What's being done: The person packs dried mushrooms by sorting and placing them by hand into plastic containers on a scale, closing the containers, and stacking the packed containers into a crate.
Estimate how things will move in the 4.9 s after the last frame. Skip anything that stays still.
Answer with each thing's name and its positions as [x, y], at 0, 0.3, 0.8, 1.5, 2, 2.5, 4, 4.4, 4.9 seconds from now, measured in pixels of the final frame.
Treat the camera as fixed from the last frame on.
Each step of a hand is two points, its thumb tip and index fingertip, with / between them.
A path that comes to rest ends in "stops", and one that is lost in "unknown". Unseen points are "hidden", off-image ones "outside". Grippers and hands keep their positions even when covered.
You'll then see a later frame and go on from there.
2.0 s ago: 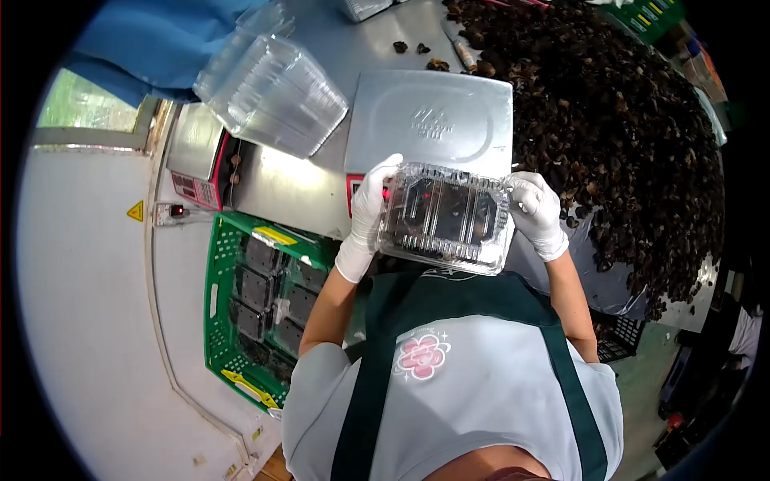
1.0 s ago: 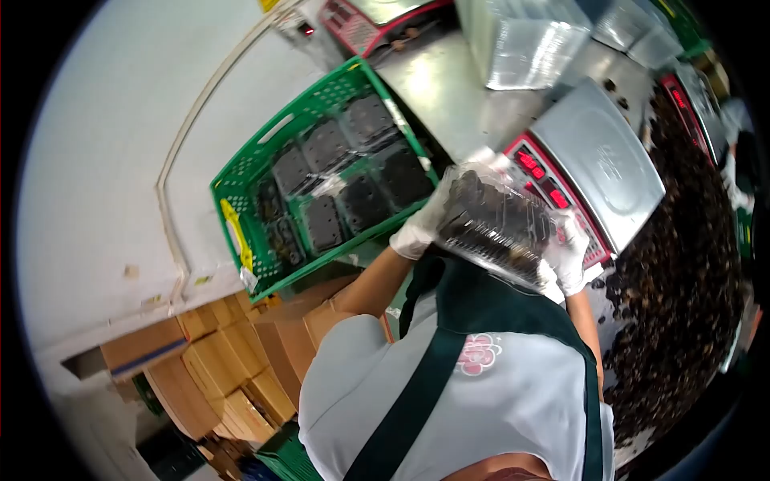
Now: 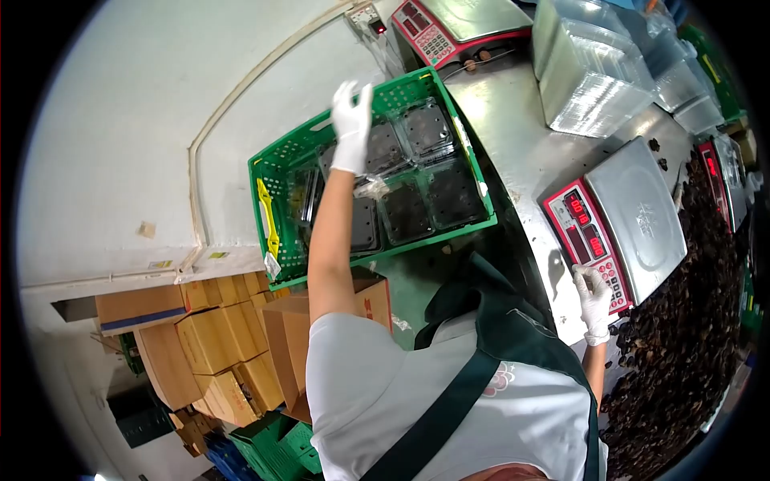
clear plastic clamshell container: hidden hidden [606, 79] [656, 233] [660, 259] stops
left hand: [369, 89]/[354, 83] [601, 50]/[595, 12] [593, 72]/[587, 59] [625, 255]/[627, 240] [605, 405]/[627, 397] [616, 364]/[631, 366] [614, 386]/[635, 383] [596, 391]/[615, 393] [595, 397]/[611, 395]
right hand: [575, 276]/[575, 269] [591, 299]/[590, 296] [605, 360]/[605, 356] [606, 421]/[608, 419] [611, 407]/[620, 414] [608, 398]/[615, 388] [636, 386]/[649, 389] [602, 411]/[612, 408] [598, 405]/[609, 403]

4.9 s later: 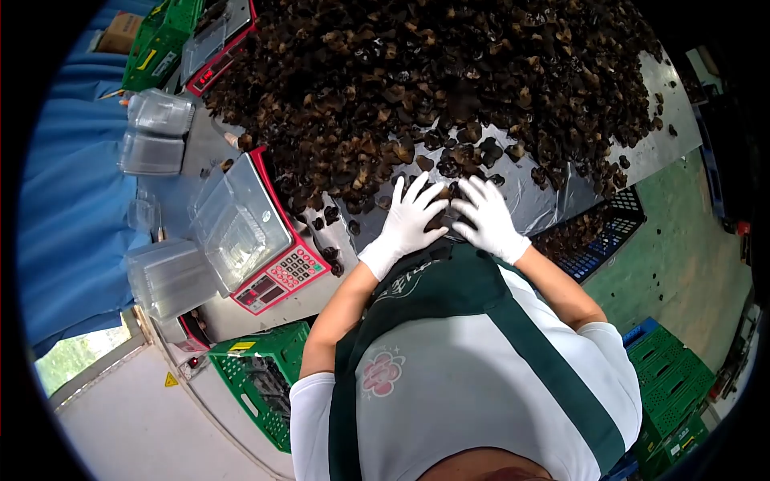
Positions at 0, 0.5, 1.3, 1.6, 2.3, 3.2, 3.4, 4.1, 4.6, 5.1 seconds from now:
handful of dried mushrooms: hidden hidden [468, 205] [465, 205] [218, 243] [237, 245] stops
handful of dried mushrooms: hidden hidden hidden hidden hidden hidden hidden [445, 201] [451, 206] [462, 201]
left hand: [444, 233]/[445, 201] [430, 240]/[406, 190] [480, 235]/[496, 192] [468, 216]/[480, 197] [226, 233]/[214, 229] [433, 181]/[406, 138] [436, 208]/[429, 183] [447, 229]/[442, 186] [457, 243]/[466, 193] [472, 214]/[480, 194]
right hand: [457, 225]/[458, 202] [453, 189]/[460, 164] [495, 213]/[513, 176] [498, 214]/[511, 177] [470, 169]/[478, 137] [433, 104]/[434, 76] [438, 177]/[434, 165] [461, 208]/[458, 189] [495, 193]/[498, 171] [495, 192]/[496, 174]

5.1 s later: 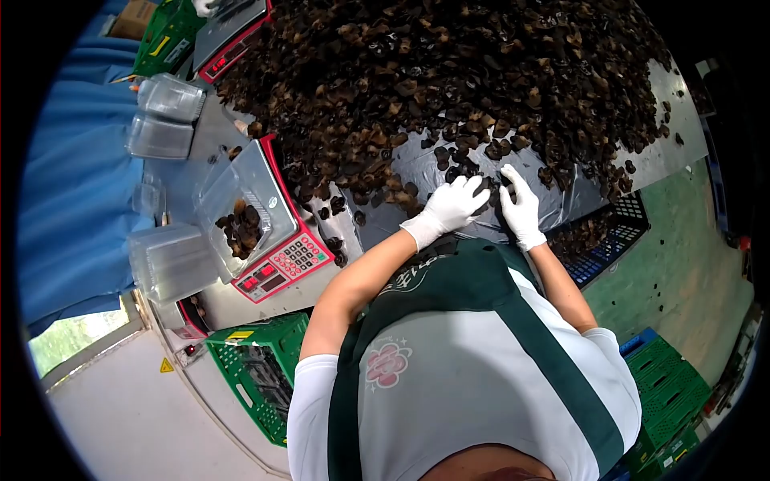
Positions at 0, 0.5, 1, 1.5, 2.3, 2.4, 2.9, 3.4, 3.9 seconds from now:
handful of dried mushrooms: [469, 196] [362, 182] [239, 216] [237, 226] stops
handful of dried mushrooms: hidden hidden hidden hidden [363, 185] [366, 182] [348, 195] [411, 201] [350, 212]
dried mushroom piece: hidden hidden hidden hidden [388, 168] [398, 166] [397, 168] [453, 184] [617, 176]
left hand: [478, 210]/[487, 191] [374, 177]/[370, 168] [244, 211]/[229, 209] [306, 195]/[289, 180] [366, 185]/[350, 172] [373, 184]/[362, 170] [351, 189]/[348, 183] [421, 203]/[414, 190] [357, 210]/[348, 203]
right hand: [502, 189]/[503, 171] [507, 177]/[507, 159] [484, 160]/[486, 143] [463, 176]/[463, 159] [389, 175]/[384, 163] [398, 166]/[393, 162] [392, 173]/[392, 161] [454, 180]/[447, 175] [611, 184]/[616, 166]

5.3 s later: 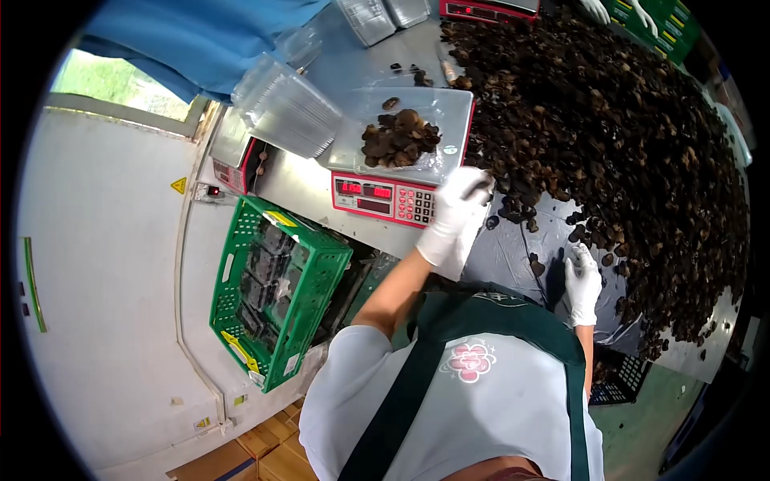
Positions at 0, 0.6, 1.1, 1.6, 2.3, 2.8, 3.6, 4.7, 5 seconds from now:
clear plastic clamshell container: [399, 136] [399, 136] [406, 140] [409, 140] [414, 142] [407, 141] [409, 147] [372, 232] [359, 246]
handful of dried mushrooms: [480, 189] [371, 133] hidden hidden hidden hidden hidden hidden hidden
dried mushroom piece: [390, 103] [390, 103] [392, 104] [451, 92] hidden hidden hidden hidden hidden
left hand: [484, 189]/[483, 179] [369, 127]/[359, 110] [329, 115]/[333, 111] [341, 105]/[344, 102] [362, 85]/[362, 83] [344, 74]/[364, 77] [358, 159]/[355, 144] [329, 208]/[315, 199] [319, 230]/[294, 219]
right hand: [568, 261]/[575, 250] [516, 215]/[520, 205] [396, 103]/[387, 97] [445, 94]/[439, 85] [616, 266]/[622, 259] [428, 140]/[448, 122] [439, 166]/[443, 166] [413, 202]/[402, 202] [389, 214]/[383, 216]

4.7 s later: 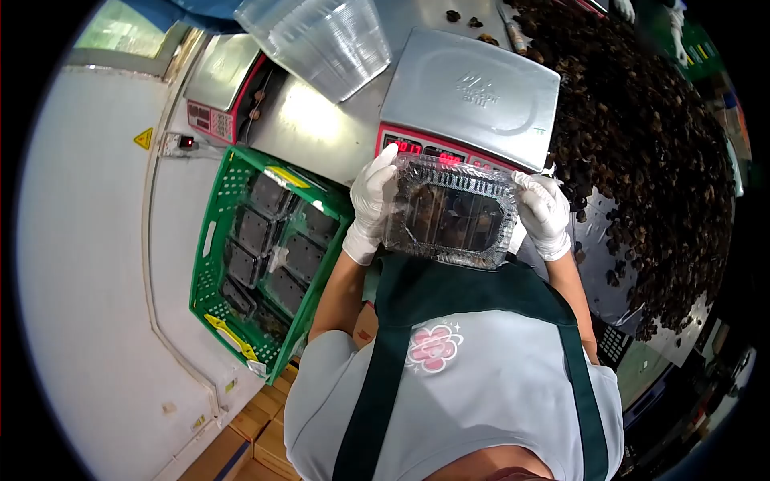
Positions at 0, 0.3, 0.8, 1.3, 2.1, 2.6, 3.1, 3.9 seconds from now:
clear plastic clamshell container: [450, 212] [427, 230] [389, 249] [344, 224] hidden hidden hidden hidden
clear plastic clamshell container: hidden hidden hidden hidden hidden [333, 21] outside [551, 117]
left hand: [402, 178]/[391, 166] [387, 207]/[359, 193] [355, 227]/[319, 219] [301, 242]/[321, 210] [251, 153]/[249, 150] [313, 27]/[311, 22] [355, 1]/outside [577, 273]/[602, 240]
right hand: [521, 190]/[522, 193] [491, 199]/[495, 204] [460, 207]/[458, 216] [391, 251]/[393, 235] [449, 231]/[450, 224] [523, 248]/[523, 243] [572, 280]/[569, 276] [603, 272]/[614, 265]

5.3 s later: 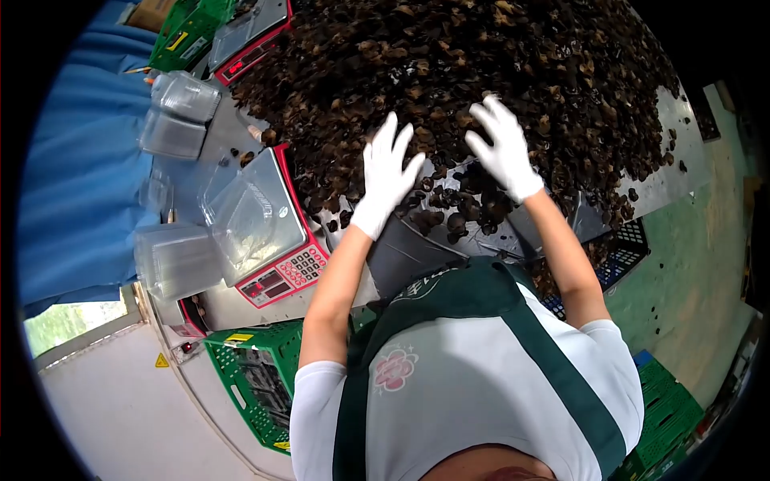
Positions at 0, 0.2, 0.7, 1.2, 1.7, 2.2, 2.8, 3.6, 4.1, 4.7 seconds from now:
handful of dried mushrooms: hidden hidden hidden hidden hidden [450, 220] [471, 217] [259, 218] [242, 218] [244, 223]
left hand: [423, 159]/[409, 127] [438, 142]/[418, 102] [431, 210]/[424, 184] [440, 214]/[435, 192] [437, 255]/[421, 207] [440, 260]/[420, 207] [482, 239]/[492, 205] [261, 202]/[255, 194] [255, 218]/[234, 202] [417, 273]/[411, 224]
right hand: [468, 138]/[475, 110] [470, 128]/[481, 103] [482, 178]/[484, 158] [472, 207]/[475, 193] [453, 249]/[446, 217] [480, 190]/[487, 166] [515, 219]/[517, 202] [493, 246]/[498, 212] [447, 246]/[436, 215] [456, 249]/[451, 222]

